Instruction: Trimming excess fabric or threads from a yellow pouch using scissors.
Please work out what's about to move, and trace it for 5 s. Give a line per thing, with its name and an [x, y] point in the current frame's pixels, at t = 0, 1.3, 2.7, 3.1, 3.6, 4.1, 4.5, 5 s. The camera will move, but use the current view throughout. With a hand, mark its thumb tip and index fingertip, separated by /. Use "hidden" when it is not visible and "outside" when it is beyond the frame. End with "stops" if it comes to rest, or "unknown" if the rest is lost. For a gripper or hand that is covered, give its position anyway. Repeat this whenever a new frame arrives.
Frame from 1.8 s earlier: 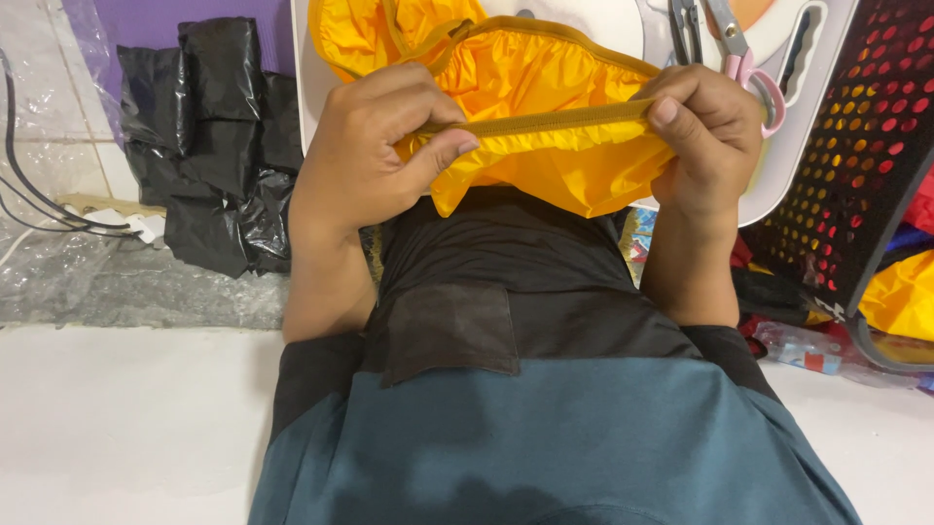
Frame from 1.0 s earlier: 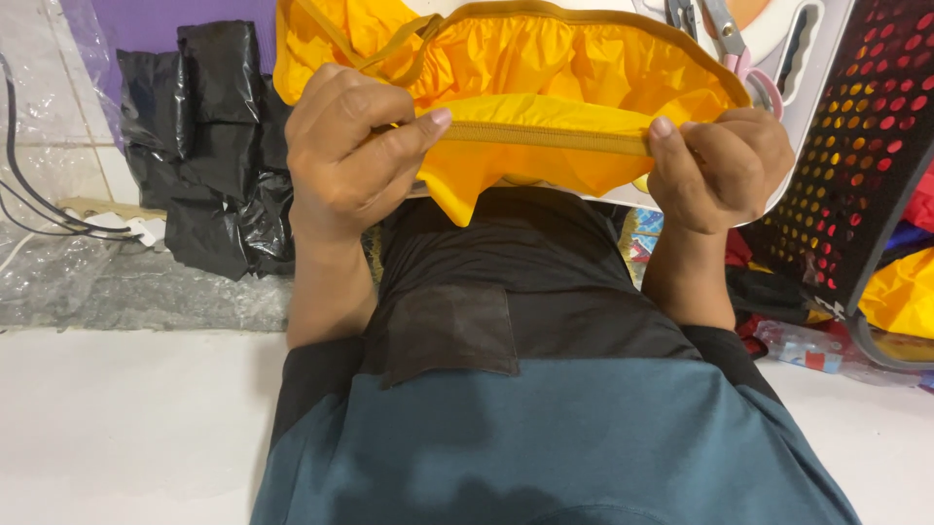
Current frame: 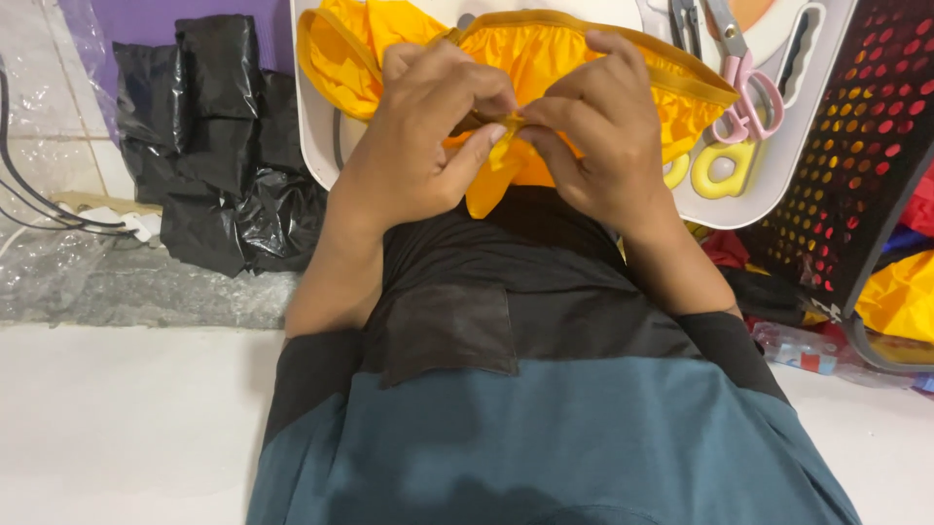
yellow fabric pouch: [525, 80] [535, 104] [554, 90] [554, 89] [555, 90] [553, 91] [566, 89] [550, 86]
small black thread snips: [683, 28] [683, 28] [683, 28] [683, 28] hidden hidden hidden [720, 13]
left hand: [499, 129]/[506, 112] [486, 123]/[485, 129] [533, 126]/[520, 124] [530, 125]/[537, 119] [525, 125]/[532, 125] [525, 124]/[532, 121] [503, 105]/[511, 96] [449, 81]/[455, 80]
right hand: [519, 118]/[527, 111] [591, 96]/[591, 106] [537, 120]/[546, 98] [525, 131]/[545, 128] [549, 123]/[550, 109] [553, 121]/[548, 112] [628, 103]/[612, 101] [696, 60]/[708, 43]

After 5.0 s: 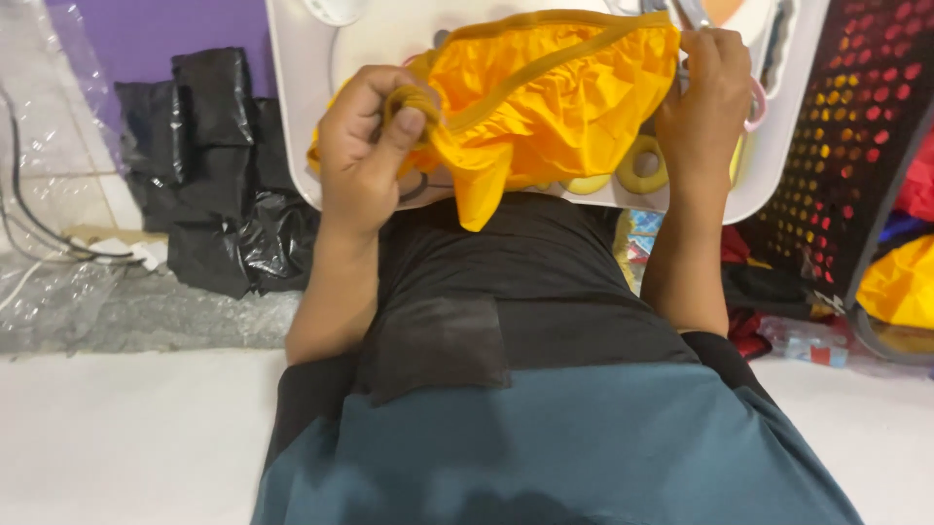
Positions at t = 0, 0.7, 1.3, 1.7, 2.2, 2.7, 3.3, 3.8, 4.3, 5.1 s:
yellow fabric pouch: [514, 105] [495, 113] [491, 102] stops
small black thread snips: [689, 17] [713, 75] [523, 134] [517, 137] [527, 137] [532, 139] [532, 141] [529, 143] [518, 147] [527, 148]
left hand: [413, 108]/[423, 104] [436, 114]/[446, 105] [459, 132]/[465, 131] [464, 135]/[470, 131] [462, 138]/[469, 134] [464, 140]/[470, 139] [464, 141]/[473, 140] [469, 144]/[475, 146] [471, 147]/[477, 146] [473, 152]/[481, 147]
right hand: [671, 64]/[680, 47] [716, 81]/[719, 31] [517, 159]/[523, 122] [514, 163]/[518, 126] [524, 164]/[527, 124] [529, 163]/[535, 128] [534, 165]/[537, 130] [528, 165]/[532, 132] [518, 169]/[527, 133] [527, 172]/[530, 133]

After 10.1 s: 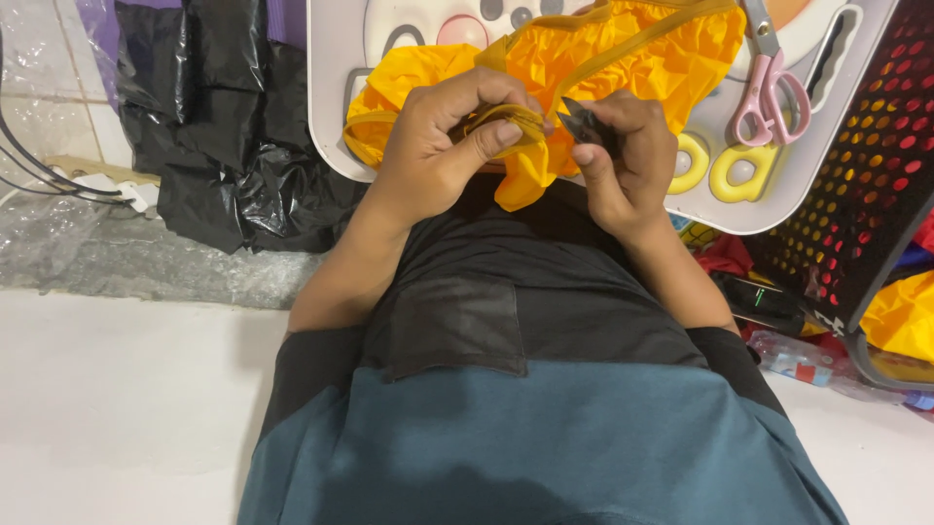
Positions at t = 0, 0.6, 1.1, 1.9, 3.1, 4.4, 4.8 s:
small black thread snips: [588, 127] [577, 137] [566, 134] [563, 133] [589, 127] [635, 137] [616, 138]
left hand: [521, 125]/[530, 115] [522, 120]/[533, 120] [525, 120]/[535, 120] [523, 123]/[532, 120] [522, 123]/[530, 120] [563, 170]/[548, 84] [525, 116]/[517, 116]
right hand: [584, 149]/[591, 111] [569, 160]/[586, 120] [564, 155]/[576, 118] [555, 148]/[574, 120] [583, 148]/[590, 110] [578, 131]/[592, 117] [571, 114]/[576, 118]

